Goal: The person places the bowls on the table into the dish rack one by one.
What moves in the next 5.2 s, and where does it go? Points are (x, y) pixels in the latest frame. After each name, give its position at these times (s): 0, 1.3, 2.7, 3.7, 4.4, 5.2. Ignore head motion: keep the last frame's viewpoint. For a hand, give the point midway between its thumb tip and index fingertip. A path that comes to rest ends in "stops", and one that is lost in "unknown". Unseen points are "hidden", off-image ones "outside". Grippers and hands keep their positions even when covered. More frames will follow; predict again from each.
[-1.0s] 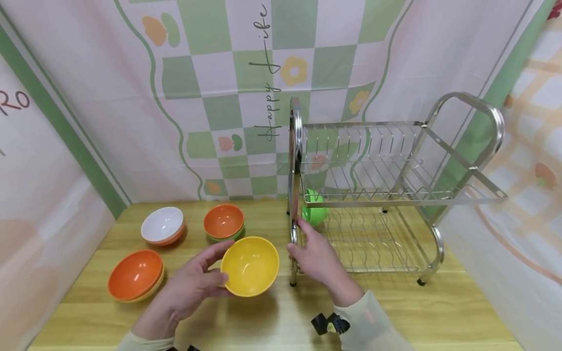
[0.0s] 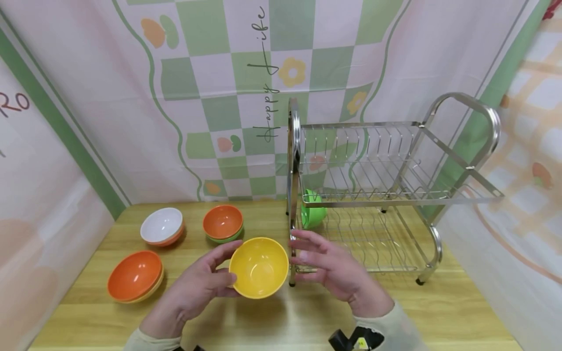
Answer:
yellow plastic bowl: (259, 267) (260, 264) (267, 261) (325, 238) (344, 233) (354, 227)
left hand: (253, 261) (254, 258) (259, 252) (277, 231) (298, 227) (304, 229)
right hand: (305, 243) (290, 253) (298, 251) (358, 232) (377, 229) (387, 224)

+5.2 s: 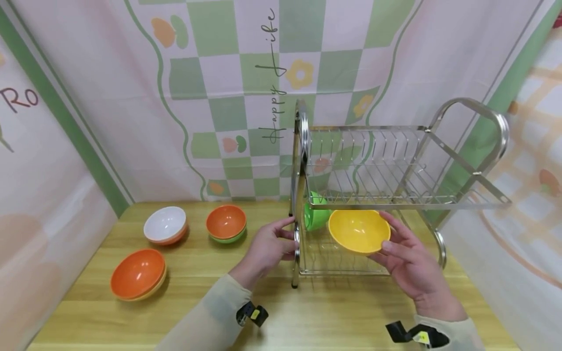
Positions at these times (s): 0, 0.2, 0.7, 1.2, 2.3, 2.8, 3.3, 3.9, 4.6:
yellow plastic bowl: (359, 230) (362, 225) (366, 216) (360, 208) (354, 210) (353, 212) (349, 212) (339, 214) (337, 214)
right hand: (392, 227) (394, 224) (396, 213) (388, 204) (371, 201) (366, 202) (359, 202) (347, 204) (345, 204)

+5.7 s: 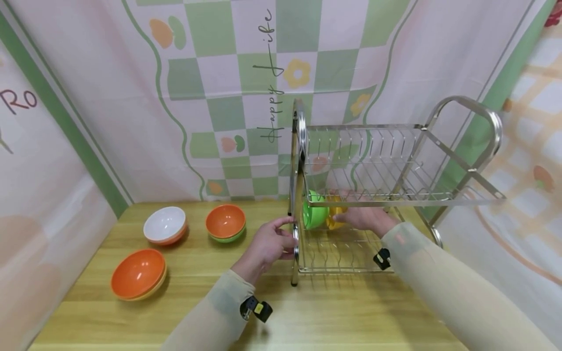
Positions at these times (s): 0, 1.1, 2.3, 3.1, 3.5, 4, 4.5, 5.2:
left hand: (309, 231) (309, 231) (308, 231) (279, 223) (260, 224) (230, 226) (204, 228) (124, 246)
right hand: (342, 204) (353, 197) (323, 219) (318, 218) (313, 219) (307, 227) stops

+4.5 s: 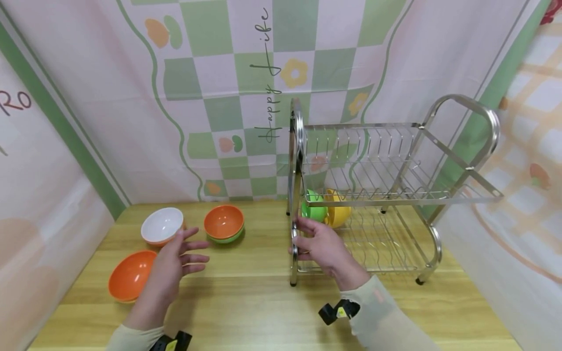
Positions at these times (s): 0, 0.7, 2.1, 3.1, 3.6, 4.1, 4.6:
orange plastic bowl: (133, 275) (133, 275) (139, 275) (138, 271) (130, 267) (125, 258) (135, 254)
left hand: (202, 229) (122, 247) (133, 274) (125, 267) (120, 261) (118, 259) (123, 251)

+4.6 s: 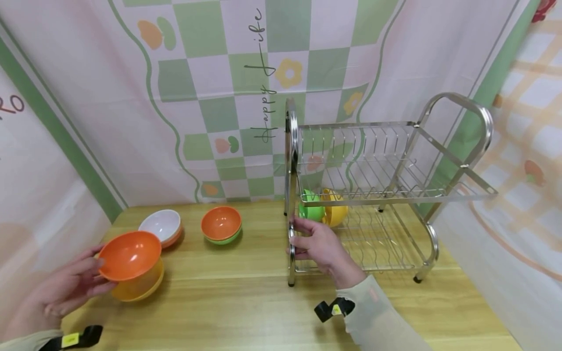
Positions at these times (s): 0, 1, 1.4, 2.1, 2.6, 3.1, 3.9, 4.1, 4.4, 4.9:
orange plastic bowl: (130, 256) (177, 247) (198, 248) (222, 248) (231, 247) (237, 245) (248, 249) (250, 250) (252, 250) (258, 252)
left hand: (119, 254) (165, 241) (188, 241) (212, 240) (221, 238) (227, 236) (237, 239) (239, 239) (242, 239) (248, 241)
right hand: (302, 229) (301, 228) (302, 228) (302, 228) (301, 228) (302, 228) (302, 227) (301, 227) (304, 225) (326, 219)

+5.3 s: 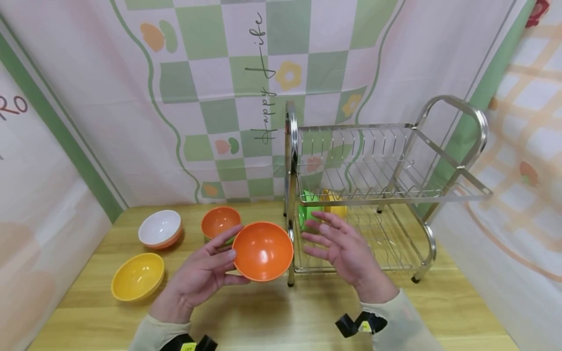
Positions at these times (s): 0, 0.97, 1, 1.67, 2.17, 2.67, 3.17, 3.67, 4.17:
orange plastic bowl: (263, 252) (274, 254) (274, 253) (280, 255) (282, 255) (287, 254) (294, 253) (311, 246) (339, 235)
left hand: (252, 239) (264, 240) (264, 241) (269, 241) (272, 241) (276, 240) (283, 238) (281, 231) (294, 229)
right hand: (327, 219) (311, 240) (311, 240) (309, 242) (311, 243) (313, 243) (320, 243) (337, 238) (365, 230)

